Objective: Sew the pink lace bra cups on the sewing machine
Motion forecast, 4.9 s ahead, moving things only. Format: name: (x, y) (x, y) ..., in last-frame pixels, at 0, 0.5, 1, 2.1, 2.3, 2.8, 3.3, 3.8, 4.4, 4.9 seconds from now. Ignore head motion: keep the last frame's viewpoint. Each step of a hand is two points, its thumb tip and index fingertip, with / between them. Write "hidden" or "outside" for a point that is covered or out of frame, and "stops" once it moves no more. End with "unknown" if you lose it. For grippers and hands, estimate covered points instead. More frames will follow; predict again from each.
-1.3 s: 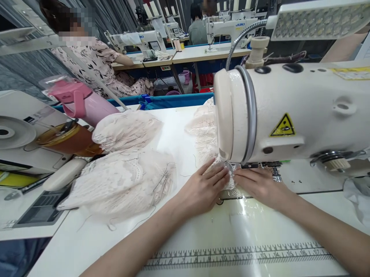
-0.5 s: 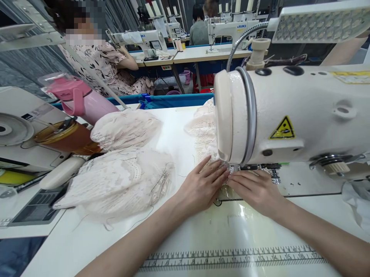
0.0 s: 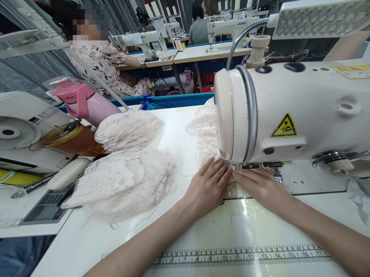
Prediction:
pink lace bra cup: (213, 152) (212, 154) (212, 154) (212, 154) (214, 155) (215, 161) (215, 161) (215, 161) hidden hidden
pink lace bra cup: (125, 182) (125, 182) (125, 182) (125, 182) (125, 182) (139, 188) (214, 206) (225, 192) (225, 213) (223, 204)
left hand: (228, 183)/(233, 171) (228, 182)/(233, 170) (231, 183)/(234, 172) (230, 181)/(231, 167) (227, 182)/(228, 166) (117, 178)/(123, 185) (209, 176)/(213, 170) (224, 220)/(229, 217) (237, 179)/(236, 177) (223, 171)/(223, 164)
right hand: (246, 178)/(234, 179) (245, 171)/(236, 176) (240, 181)/(237, 175) (245, 170)/(240, 171) (251, 178)/(239, 172) (256, 179)/(241, 177) (247, 171)/(243, 172) (246, 170)/(245, 176) (242, 175)/(240, 169) (246, 175)/(241, 175)

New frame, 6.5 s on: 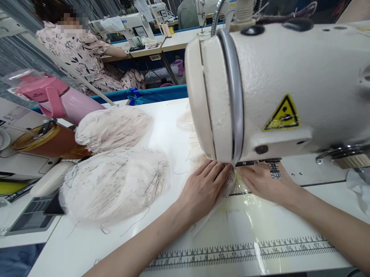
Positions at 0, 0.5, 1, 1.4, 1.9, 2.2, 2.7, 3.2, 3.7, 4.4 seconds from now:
pink lace bra cup: (215, 189) (215, 189) (214, 187) (213, 188) (218, 178) (218, 173) (219, 173) (218, 173) (218, 172) (218, 169)
left hand: (226, 181)/(230, 167) (226, 180)/(231, 166) (225, 178)/(232, 165) (225, 236)/(221, 198) (212, 187)/(218, 182) (216, 175)/(218, 183) (217, 181)/(231, 169) (215, 180)/(230, 168) (219, 184)/(231, 168) (221, 186)/(231, 172)
right hand: (241, 173)/(227, 164) (247, 170)/(231, 164) (249, 170)/(234, 170) (247, 177)/(233, 179) (239, 180)/(232, 182) (240, 180)/(229, 175) (243, 178)/(230, 182) (240, 178)/(230, 182) (248, 172)/(237, 177) (246, 173)/(233, 173)

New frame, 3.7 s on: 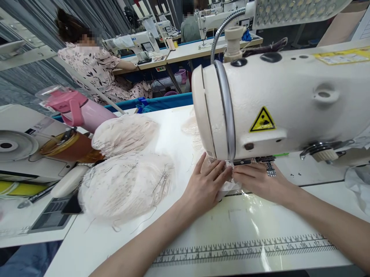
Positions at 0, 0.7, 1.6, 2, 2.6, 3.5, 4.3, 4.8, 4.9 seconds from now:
pink lace bra cup: (220, 172) (220, 170) (216, 167) (217, 167) (218, 168) (219, 167) (214, 171) (214, 165) (213, 164)
left hand: (221, 184)/(232, 169) (223, 185)/(232, 173) (223, 183)/(228, 169) (224, 182)/(230, 169) (223, 182)/(231, 167) (214, 178)/(224, 177) (222, 188)/(216, 196) (224, 191)/(229, 171) (223, 191)/(230, 171)
right hand: (248, 172)/(238, 177) (246, 173)/(234, 173) (242, 177)/(232, 177) (244, 176)/(232, 174) (244, 170)/(236, 168) (242, 174)/(230, 174) (235, 191)/(232, 197) (231, 193)/(227, 195) (232, 192)/(227, 194)

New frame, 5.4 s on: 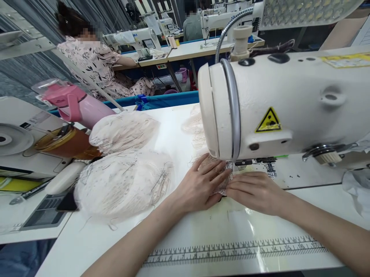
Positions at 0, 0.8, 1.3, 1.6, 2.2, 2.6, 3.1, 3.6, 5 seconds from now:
pink lace bra cup: (214, 165) (213, 165) (215, 163) (212, 159) (210, 157) (209, 154) (210, 152) (210, 151) (210, 148)
left hand: (222, 191)/(231, 172) (228, 188)/(233, 171) (228, 189)/(234, 173) (225, 186)/(231, 180) (222, 179)/(225, 175) (223, 180)/(228, 171) (227, 183)/(231, 169) (227, 180)/(232, 170) (225, 180)/(227, 164)
right hand: (233, 191)/(227, 193) (244, 178)/(237, 184) (243, 175)/(240, 176) (239, 181)/(234, 182) (238, 177)/(228, 179) (244, 174)/(230, 173) (248, 167)/(231, 167) (243, 170)/(236, 165) (240, 173)/(232, 166)

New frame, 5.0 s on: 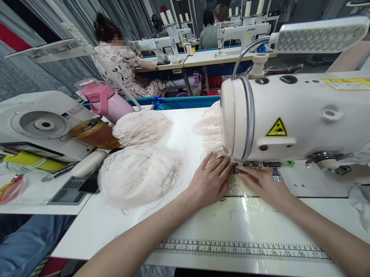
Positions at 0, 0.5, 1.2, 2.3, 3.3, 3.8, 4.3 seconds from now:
pink lace bra cup: (217, 150) (217, 149) (211, 157) stops
pink lace bra cup: (140, 175) (140, 175) (150, 180) (230, 228) (229, 199) stops
left hand: (230, 180)/(233, 166) (229, 183)/(232, 170) (141, 183)/(144, 183) (228, 180)/(227, 184) (234, 187)/(237, 172) stops
right hand: (244, 175)/(237, 168) (251, 176)/(244, 171) (249, 171)/(246, 171) (250, 167)/(246, 166) (253, 175)/(243, 167) (254, 176)/(239, 167) (250, 173)/(239, 167)

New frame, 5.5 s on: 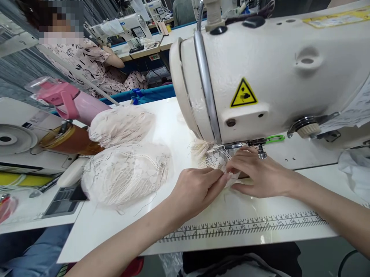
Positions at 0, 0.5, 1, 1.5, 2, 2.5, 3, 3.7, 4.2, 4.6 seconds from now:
pink lace bra cup: (220, 171) (218, 166) (216, 165) (218, 165) (219, 164) (218, 164) (215, 160) (217, 161) (215, 158) (213, 155)
left hand: (227, 177)/(216, 190) (225, 179)/(226, 182) (216, 174)/(221, 181) (217, 180)/(228, 175) (219, 177)/(232, 169) (219, 181)/(228, 176) (215, 172)/(220, 169) (215, 172)/(227, 158) (221, 171)/(227, 157) (219, 169)/(229, 163)
right hand: (236, 181)/(233, 176) (246, 167)/(241, 176) (236, 174)/(232, 178) (235, 173)/(231, 174) (237, 166)/(232, 168) (235, 170)/(230, 169) (230, 168)/(225, 170) (235, 161)/(229, 162) (240, 155)/(227, 160) (240, 155)/(227, 160)

